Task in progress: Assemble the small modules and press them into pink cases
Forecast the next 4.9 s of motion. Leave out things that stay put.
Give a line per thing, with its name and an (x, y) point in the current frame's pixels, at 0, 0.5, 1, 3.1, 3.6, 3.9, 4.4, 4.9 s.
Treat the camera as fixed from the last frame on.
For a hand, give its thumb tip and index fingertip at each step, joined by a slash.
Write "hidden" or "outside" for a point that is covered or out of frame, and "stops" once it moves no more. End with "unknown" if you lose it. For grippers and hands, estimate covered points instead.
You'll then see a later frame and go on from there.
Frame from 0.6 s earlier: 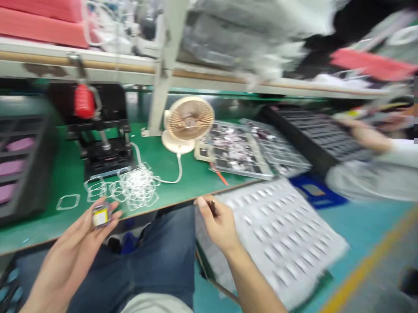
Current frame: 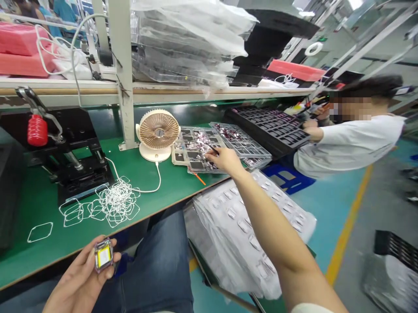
black tweezers: (214, 150) (218, 149) (121, 264) (243, 204) (161, 230) (155, 237) (143, 253) (124, 278)
small module with yellow-edged battery: (103, 255) (102, 237) (88, 238) (141, 260) (134, 256) (119, 258) (88, 263) (88, 266)
pink case cover: hidden hidden hidden hidden (143, 238) (130, 243) (99, 254) (96, 260)
left hand: (102, 251)/(101, 236) (95, 231)/(99, 217) (88, 238)/(87, 229) (136, 256)/(139, 246) (128, 261)/(137, 241) unknown
right hand: (205, 156)/(208, 156) (206, 154)/(205, 153) (105, 243)/(96, 247) (232, 205)/(239, 213) (141, 237)/(142, 242) unknown

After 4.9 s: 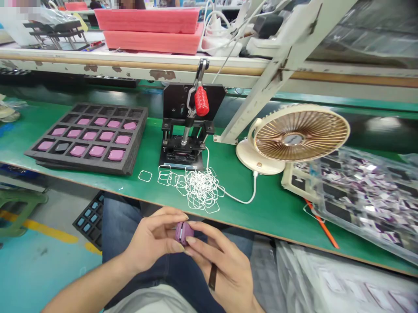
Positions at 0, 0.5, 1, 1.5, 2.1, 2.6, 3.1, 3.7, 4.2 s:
black tweezers: (213, 275) (204, 280) (194, 259) (202, 250) (203, 231) hidden hidden hidden hidden
small module with yellow-edged battery: (181, 232) (182, 233) (181, 223) (188, 229) (186, 236) (184, 226) (187, 225) (182, 161) (161, 158)
pink case cover: (187, 232) (186, 233) (183, 223) (188, 229) (186, 236) (184, 226) (187, 225) (182, 161) (161, 158)
red-handled press lever: (202, 102) (202, 102) (202, 102) (202, 102) (202, 102) (202, 102) (202, 102) (196, 109) (201, 37)
left hand: (183, 249)/(183, 219) (184, 251)/(184, 220) (180, 223)/(180, 207) (184, 229)/(184, 215) (187, 240)/(190, 230) (181, 231)/(184, 213) (185, 228)/(189, 214) (182, 162)/(184, 163) (159, 158)/(164, 155)
right hand: (191, 246)/(186, 237) (195, 246)/(185, 238) (188, 237)/(186, 223) (190, 238)/(193, 251) (194, 225)/(192, 248) (187, 236)/(194, 248) (190, 232)/(195, 246) (191, 117)/(189, 93) (188, 142)/(184, 141)

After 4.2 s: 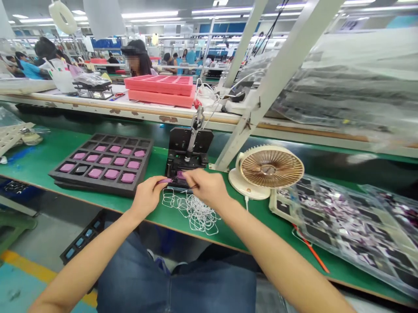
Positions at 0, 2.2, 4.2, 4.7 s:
small module with yellow-edged battery: (167, 181) (182, 174) hidden hidden
pink case cover: (167, 181) (182, 174) hidden hidden
red-handled press lever: (197, 104) (203, 98) hidden hidden
assembled pink case: (181, 175) (126, 140) stops
left hand: (166, 181)/(169, 178) (172, 188)/(177, 187) unknown
right hand: (189, 169)/(186, 168) (189, 98)/(191, 103) unknown

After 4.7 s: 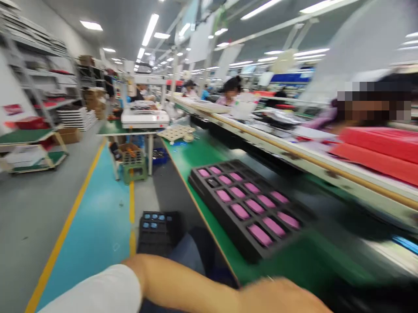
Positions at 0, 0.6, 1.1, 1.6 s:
black foam tray of pink cases: (247, 200) (257, 199) (262, 197) (262, 197)
black foam tray of open modules: hidden hidden (246, 232) (233, 220)

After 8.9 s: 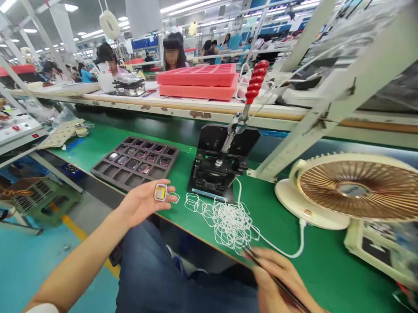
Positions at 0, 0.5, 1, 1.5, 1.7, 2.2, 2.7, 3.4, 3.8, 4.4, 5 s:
black tweezers: (278, 281) (240, 300) (230, 305) (236, 305) (235, 310) (255, 237) outside outside outside outside (245, 275)
small module with yellow-edged battery: (161, 192) (191, 243) (192, 243) (195, 244) (197, 244) (199, 224) (204, 236) (213, 262) (213, 268) (230, 263) (203, 235)
left hand: (160, 186)/(169, 181) (201, 242)/(204, 227) (202, 246)/(204, 228) (205, 247)/(207, 230) (206, 245)/(208, 230) (202, 217)/(205, 209) (206, 230)/(206, 219) (213, 247)/(214, 244) (217, 254)/(216, 249) (225, 249)/(228, 241) (203, 240)/(201, 222)
right hand: (244, 261)/(245, 261) (207, 262)/(202, 259) (205, 266)/(198, 260) (208, 267)/(201, 261) (210, 267)/(203, 261) (243, 226)/(241, 223) outside/(397, 264) outside outside outside (221, 256)/(219, 256)

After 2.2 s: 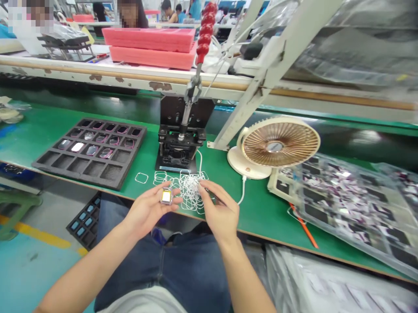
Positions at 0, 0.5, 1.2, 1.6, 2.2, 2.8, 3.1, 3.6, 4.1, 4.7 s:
black tweezers: (212, 196) (319, 208) (353, 185) (359, 193) (375, 203) (204, 227) (194, 224) (191, 223) (191, 223) (188, 236)
small module with yellow-edged battery: (167, 197) (172, 205) (180, 225) (180, 229) (192, 221) (169, 205) (168, 212) (168, 212) (170, 212) (171, 215)
left hand: (169, 190)/(172, 182) (172, 199)/(173, 191) (179, 213)/(182, 210) (182, 217)/(183, 213) (188, 211)/(191, 205) (169, 209)/(168, 193) (167, 219)/(165, 204) (167, 219)/(165, 206) (169, 221)/(166, 206) (168, 221)/(168, 204)
right hand: (203, 189)/(201, 187) (307, 196)/(295, 191) (338, 187)/(349, 190) (343, 197)/(355, 200) (329, 193)/(324, 189) (184, 218)/(184, 218) (179, 219)/(178, 228) (177, 218)/(174, 231) (180, 217)/(177, 231) (171, 222)/(174, 229)

